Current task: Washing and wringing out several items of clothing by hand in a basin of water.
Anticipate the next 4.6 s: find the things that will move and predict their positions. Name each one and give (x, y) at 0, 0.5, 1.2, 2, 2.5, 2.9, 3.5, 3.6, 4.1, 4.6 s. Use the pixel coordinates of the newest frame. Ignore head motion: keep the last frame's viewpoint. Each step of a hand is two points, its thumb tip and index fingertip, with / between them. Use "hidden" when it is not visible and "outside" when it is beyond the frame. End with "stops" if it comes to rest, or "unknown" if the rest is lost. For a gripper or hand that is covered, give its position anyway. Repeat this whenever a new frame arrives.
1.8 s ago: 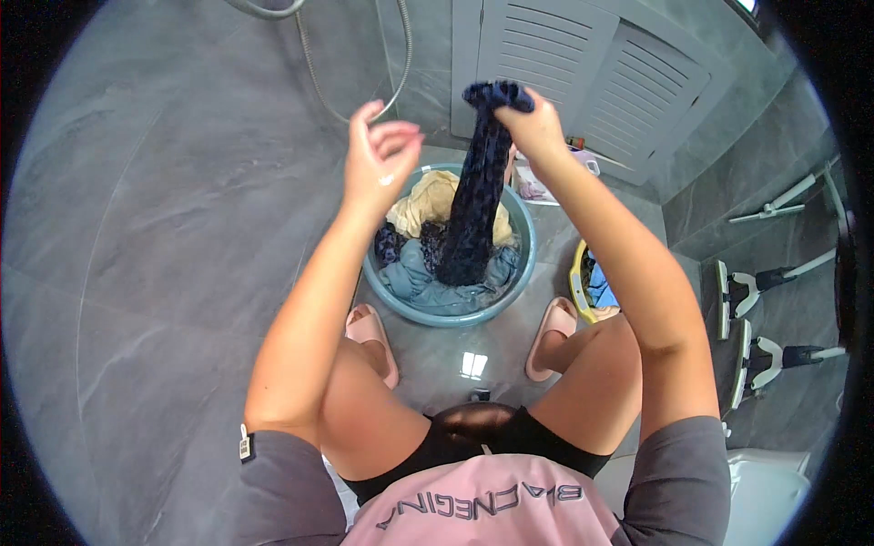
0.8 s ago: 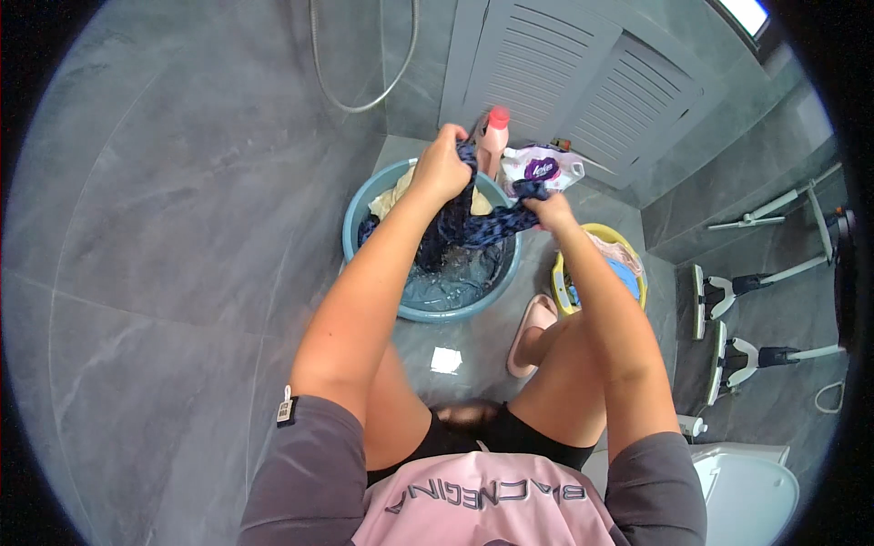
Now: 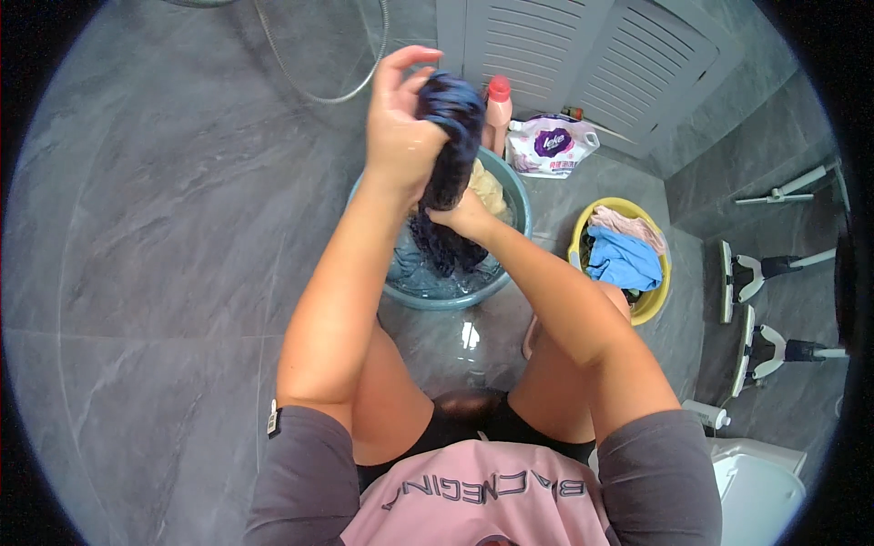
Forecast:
blue leopard-print garment: (451, 164) (427, 188) (457, 173) (444, 166) (474, 172) (479, 199) (463, 227) (465, 211) (435, 201) (462, 182)
left hand: (452, 124)/(432, 56) (344, 213)/(346, 188) (486, 215)/(469, 156) (430, 182)/(417, 166) (482, 179)/(462, 155) (492, 195)/(487, 160) (475, 220)/(488, 187) (474, 209)/(485, 170) (446, 165)/(464, 142) (475, 169)/(457, 138)
right hand: (424, 216)/(423, 189) (472, 188)/(476, 168) (471, 163)/(450, 133) (478, 128)/(467, 136) (483, 121)/(485, 115) (498, 88)/(484, 113) (484, 101)/(467, 128) (499, 100)/(464, 117) (451, 234)/(422, 223) (422, 226)/(423, 189)

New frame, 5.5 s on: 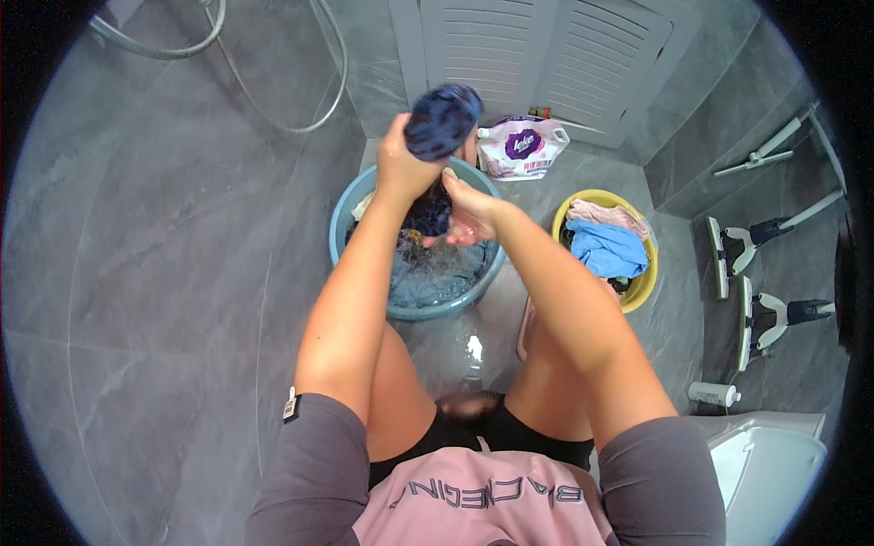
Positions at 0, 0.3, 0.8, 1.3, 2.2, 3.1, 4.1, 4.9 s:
blue leopard-print garment: (437, 147) (476, 148) (412, 138) (370, 158) (390, 150) (431, 222) (436, 194) (452, 204)
left hand: (448, 147)/(421, 116) (487, 165)/(456, 130) (419, 126)/(406, 124) (352, 148)/(369, 139) (386, 140)/(375, 139) (441, 227)/(448, 245) (369, 185)/(372, 156) (426, 226)/(426, 216)
right hand: (442, 168)/(417, 212) (464, 138)/(427, 144) (460, 130)/(461, 128) (393, 129)/(391, 125) (435, 133)/(434, 138) (412, 298)/(408, 288) (494, 144)/(489, 156) (471, 167)/(451, 174)

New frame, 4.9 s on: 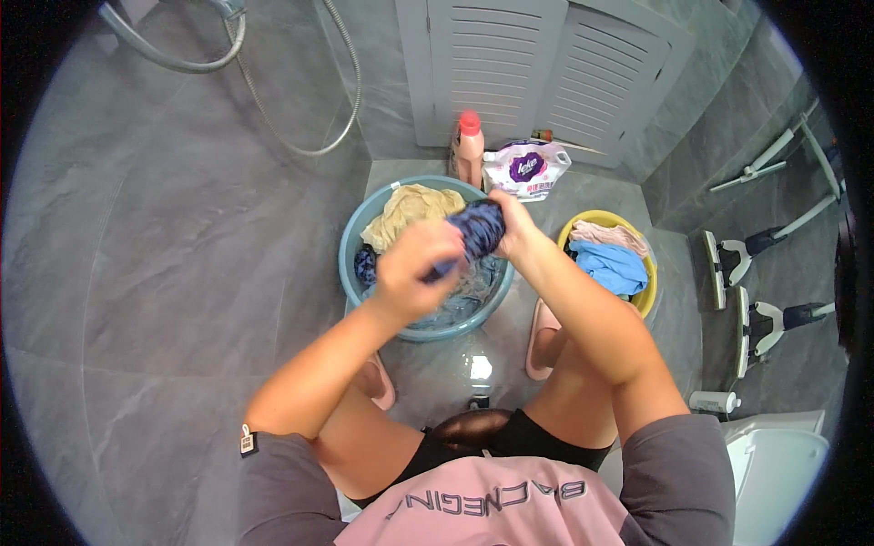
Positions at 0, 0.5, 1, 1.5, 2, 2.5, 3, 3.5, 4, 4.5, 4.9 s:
blue leopard-print garment: (472, 232) (410, 215) (445, 272) (445, 276) (433, 251) (435, 238) (429, 227) (453, 226) (450, 263) (465, 295) (479, 310)
left hand: (455, 256)/(458, 248) (398, 189)/(417, 191) (460, 210)/(458, 221) (478, 218)/(477, 225) (415, 160)/(426, 173) (384, 139)/(402, 164) (388, 143)/(399, 164) (427, 158)/(443, 181) (421, 210)/(422, 183) (413, 207)/(407, 190) (426, 227)/(437, 217)
right hand: (486, 193)/(466, 201) (429, 199)/(444, 203) (422, 360)/(424, 350) (410, 340)/(406, 326) (446, 341)/(447, 333) (483, 262)/(485, 244) (491, 199)/(477, 217) (416, 268)/(433, 198) (458, 267)/(422, 246) (506, 299)/(441, 321) (498, 283)/(428, 312)

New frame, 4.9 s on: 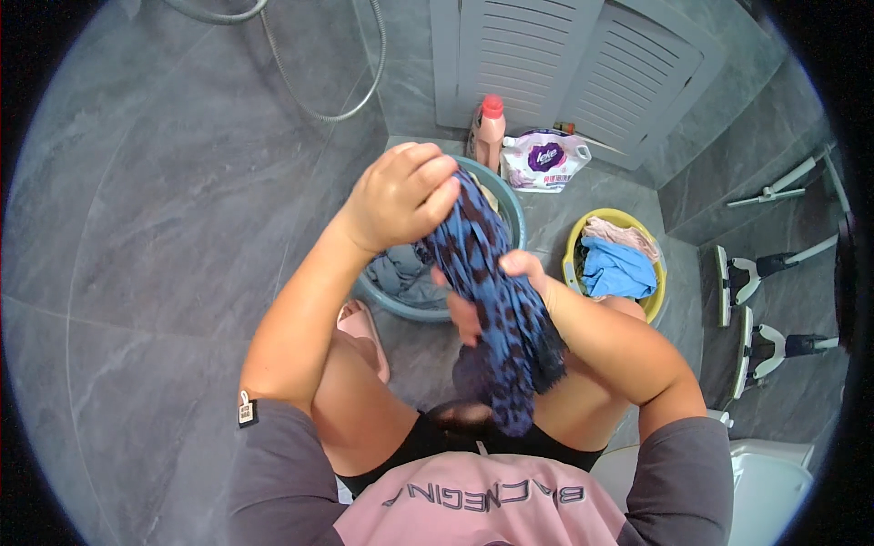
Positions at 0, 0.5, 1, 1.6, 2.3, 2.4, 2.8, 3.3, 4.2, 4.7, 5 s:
blue leopard-print garment: (492, 287) (479, 276) (488, 258) (474, 267) (464, 226) (462, 224) (460, 210) (455, 203) (443, 170) (434, 169) (454, 149)
left hand: (444, 194)/(457, 182) (461, 231)/(464, 222) (472, 205)/(475, 198) (445, 274)/(445, 256) (448, 257)/(451, 231) (455, 259)/(462, 231) (457, 252)/(460, 247) (453, 239)/(449, 218) (504, 242)/(504, 210) (495, 236)/(488, 214) (494, 244)/(495, 206)
right hand: (515, 260)/(436, 284) (468, 297)/(468, 281) (483, 278)/(471, 252) (484, 283)/(487, 261) (479, 225)/(474, 217) (481, 219)/(471, 211) (478, 204)/(471, 195) (479, 200)/(468, 180) (453, 196)/(464, 155) (443, 192)/(461, 155) (457, 179)/(477, 146)

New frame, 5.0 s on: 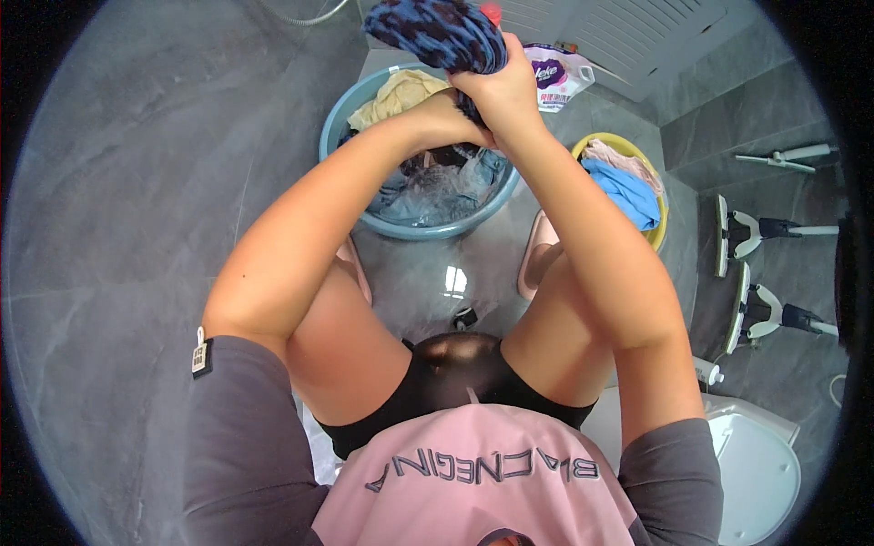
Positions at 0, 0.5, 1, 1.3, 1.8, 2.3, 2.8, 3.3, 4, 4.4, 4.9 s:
blue leopard-print garment: (448, 41) (414, 37) (421, 53) (420, 60) (436, 61) (578, 95) (685, 181) (662, 181) (649, 169) stops
mustard yellow garment: (423, 140) (423, 140) (423, 140) (423, 140) (423, 140) (423, 140) (423, 140) (423, 140) (423, 140) (402, 164) (515, 83)
left hand: (493, 148)/(493, 108) (474, 77)/(475, 79) (482, 111)/(471, 103) (466, 119)/(452, 108) (481, 107)/(466, 110) (548, 148)/(534, 135) (661, 184)/(674, 161) (610, 193)/(619, 182) (370, 228)/(350, 195) (367, 228)/(379, 219) (463, 179)/(429, 142)
right hand: (451, 72)/(475, 39) (437, 108)/(420, 87) (412, 122)/(419, 128) (404, 126)/(409, 138) (424, 117)/(431, 128) (575, 59)/(601, 78) (690, 170)/(685, 170) (636, 205)/(647, 187) (442, 195)/(434, 152) (424, 221)/(430, 212) (524, 9)/(517, 36)

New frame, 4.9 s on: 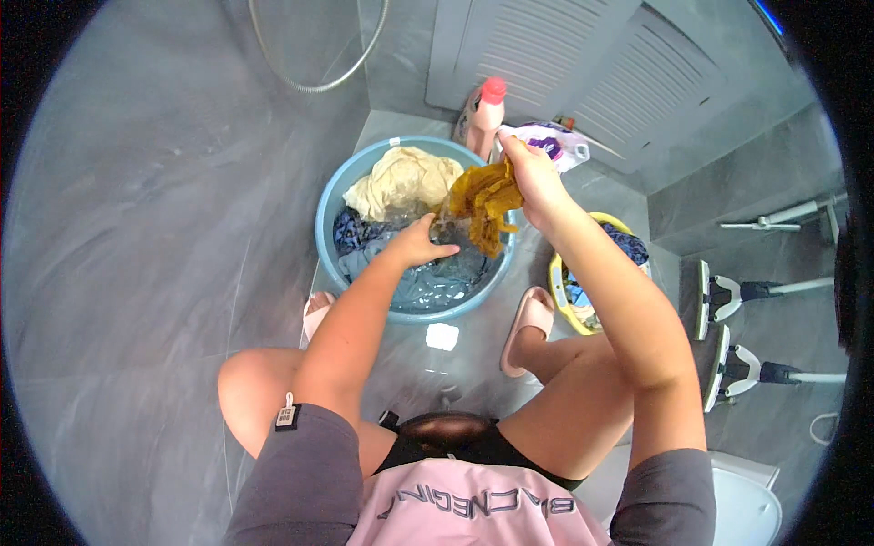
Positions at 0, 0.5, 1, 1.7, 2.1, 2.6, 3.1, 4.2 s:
mustard yellow garment: (483, 201) (476, 211) (459, 204) (419, 227) (415, 209) (422, 205) (417, 225) (418, 229)
left hand: (455, 249)/(433, 215) (435, 198)/(430, 196) (403, 189)/(405, 192) (429, 162)/(423, 163) (357, 183)/(341, 166) (360, 179)/(357, 173) (357, 202)/(349, 204) (403, 235)/(398, 238)
right hand: (503, 131)/(497, 152) (540, 116)/(525, 141) (545, 106)/(518, 110) (459, 233)/(455, 211) (475, 174)/(482, 169) (486, 160)/(493, 165) (466, 186)/(485, 189) (437, 242)/(443, 238)

